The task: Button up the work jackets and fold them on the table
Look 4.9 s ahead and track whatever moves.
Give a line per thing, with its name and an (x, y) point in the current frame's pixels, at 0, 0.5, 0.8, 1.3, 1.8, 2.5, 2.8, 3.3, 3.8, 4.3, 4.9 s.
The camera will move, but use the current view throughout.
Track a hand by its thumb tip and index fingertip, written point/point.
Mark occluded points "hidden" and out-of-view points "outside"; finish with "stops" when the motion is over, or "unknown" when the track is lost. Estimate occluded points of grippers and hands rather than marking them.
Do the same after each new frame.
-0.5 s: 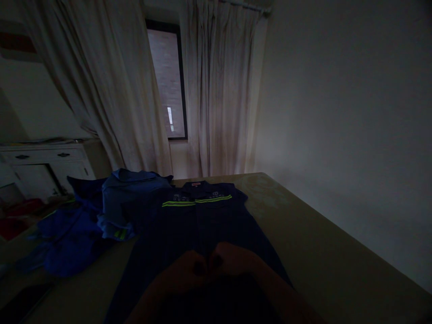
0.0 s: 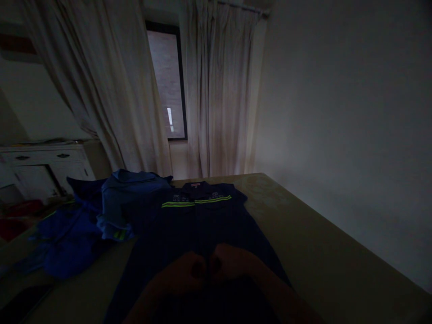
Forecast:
right hand: (216, 286)/(213, 281) (217, 281)/(215, 281) (216, 281)/(215, 275) (215, 279)/(213, 277) (215, 285)/(214, 279) (215, 286)/(213, 279) (215, 285)/(213, 280) (211, 284)/(211, 278) (210, 277)/(208, 273) (209, 267)/(208, 267) (232, 248)/(232, 247)

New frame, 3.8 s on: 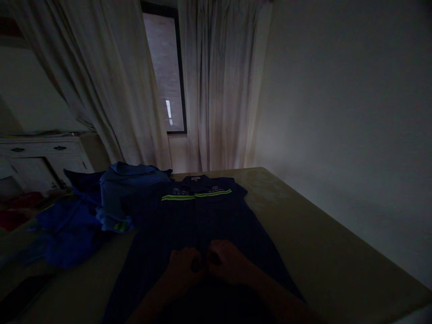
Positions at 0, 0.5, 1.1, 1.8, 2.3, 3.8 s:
left hand: (203, 270)/(200, 269) (204, 263)/(206, 258) (218, 287)/(224, 258) (209, 218)/(210, 214) (206, 202)/(204, 195) (177, 189)/(178, 188)
right hand: (210, 267)/(208, 264) (209, 257)/(208, 258) (232, 240)/(232, 239) (253, 191)/(254, 189) (249, 185)/(249, 180) (227, 186)/(226, 185)

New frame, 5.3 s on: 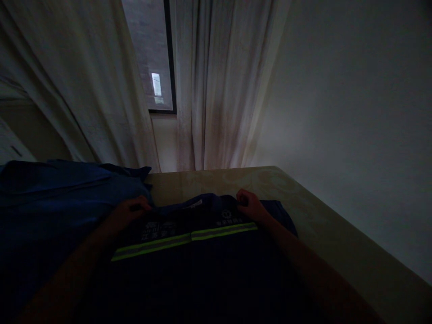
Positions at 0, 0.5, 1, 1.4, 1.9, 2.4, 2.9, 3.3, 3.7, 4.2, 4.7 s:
navy work jacket with neon stripes: (199, 270) (200, 271) (201, 270) (202, 272) (202, 271) (203, 271) (199, 273) (188, 288) (192, 296) (198, 294) (200, 292)
left hand: (151, 209)/(149, 211) (159, 206)/(154, 215) (212, 249)/(218, 224) (210, 238)/(218, 223) (215, 244)/(223, 228) (220, 245)/(227, 228) (164, 221)/(171, 213) (76, 244)/(74, 230) (81, 244)/(93, 230) (137, 303)/(143, 261) (117, 319)/(134, 295)
right hand: (237, 206)/(240, 202) (235, 198)/(247, 205) (240, 196)/(245, 206) (249, 216)/(248, 207) (259, 205)/(259, 202) (245, 198)/(241, 196) (202, 240)/(197, 216) (201, 240)/(197, 217) (206, 240)/(190, 227) (209, 245)/(188, 238) (208, 244)/(188, 237)

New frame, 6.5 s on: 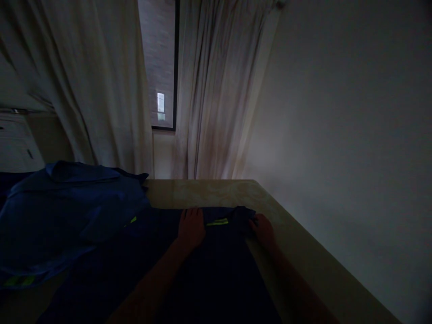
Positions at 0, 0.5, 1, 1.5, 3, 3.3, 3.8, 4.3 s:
navy work jacket with neon stripes: (179, 268) (177, 258) (172, 255) (171, 258) (172, 280) (161, 310) outside (150, 319)
left hand: (201, 222)/(203, 212) (232, 229)/(231, 218) (234, 239)/(235, 225) (217, 202)/(217, 204) (212, 259)/(213, 242) outside/(115, 308) unknown
right hand: (250, 218)/(251, 219) (241, 215)/(242, 207) (223, 240)/(220, 221) (228, 245)/(221, 227) (206, 251)/(209, 228) (216, 257)/(213, 242) outside (266, 243)/(255, 231)

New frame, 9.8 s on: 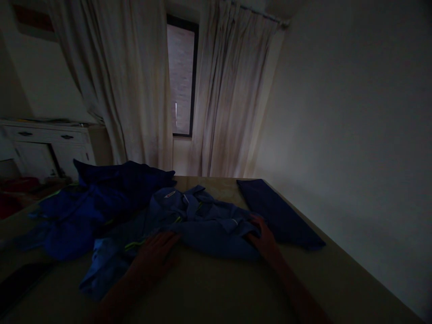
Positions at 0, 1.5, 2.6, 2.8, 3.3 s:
light blue work jacket: (186, 229) (186, 231) (184, 246) (190, 246) (195, 254)
left hand: (174, 251)/(180, 234) (168, 244)/(175, 241) (166, 242)/(169, 229) (172, 244)/(176, 227) (168, 252)/(172, 243)
right hand: (249, 231)/(249, 218) (254, 224)/(252, 220) (255, 257)/(247, 252) unknown

